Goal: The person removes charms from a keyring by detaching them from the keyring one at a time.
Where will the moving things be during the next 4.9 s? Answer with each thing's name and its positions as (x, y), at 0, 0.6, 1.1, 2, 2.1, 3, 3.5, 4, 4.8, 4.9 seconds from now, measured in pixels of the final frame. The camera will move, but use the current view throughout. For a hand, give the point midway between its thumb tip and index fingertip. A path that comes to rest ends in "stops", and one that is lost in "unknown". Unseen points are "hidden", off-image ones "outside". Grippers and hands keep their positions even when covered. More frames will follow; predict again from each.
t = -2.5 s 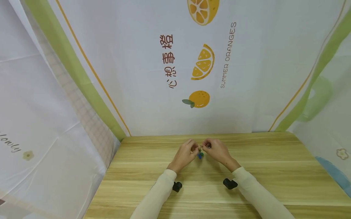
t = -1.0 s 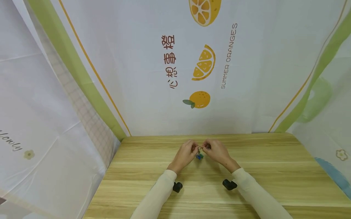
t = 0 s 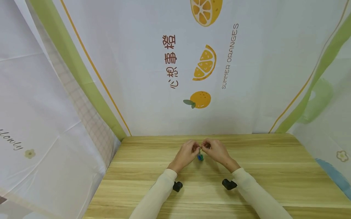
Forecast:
keyring with key and blue and green charms: (200, 155) (199, 155) (199, 155) (198, 155) (198, 155) (199, 154) (199, 155) (198, 155) (190, 151) (190, 151)
left hand: (197, 148) (196, 147) (196, 147) (197, 148) (196, 147) (196, 148) (196, 147) (195, 146) (188, 142) (188, 143)

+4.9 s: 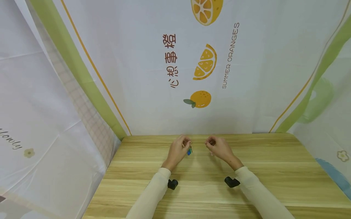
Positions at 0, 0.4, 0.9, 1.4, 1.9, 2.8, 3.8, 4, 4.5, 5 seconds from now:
pink and pale blue figurine charm: (212, 153) (209, 148) (212, 147) (217, 145) (224, 141) (233, 141) (239, 142) (240, 142) (242, 143) (244, 144)
right hand: (203, 144) (205, 143) (209, 140) (214, 138) (220, 135) (232, 133) (240, 135) (242, 136) (247, 138) (250, 141)

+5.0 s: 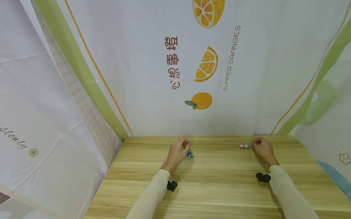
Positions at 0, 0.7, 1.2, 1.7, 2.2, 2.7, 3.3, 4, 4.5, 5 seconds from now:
keyring with key and blue and green charms: (190, 153) (190, 154) (190, 153) (189, 153) (191, 154) (193, 153) (194, 154) (198, 153) stops
right hand: (251, 143) (255, 146) (256, 146) (250, 146) (222, 145) (193, 152) (192, 150) (195, 148) stops

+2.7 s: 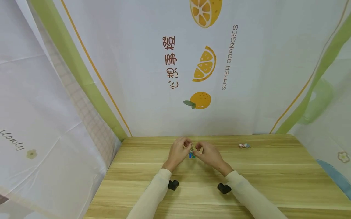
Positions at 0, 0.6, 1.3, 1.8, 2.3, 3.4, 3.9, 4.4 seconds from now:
right hand: (192, 152) (192, 150) (194, 148) (196, 148) stops

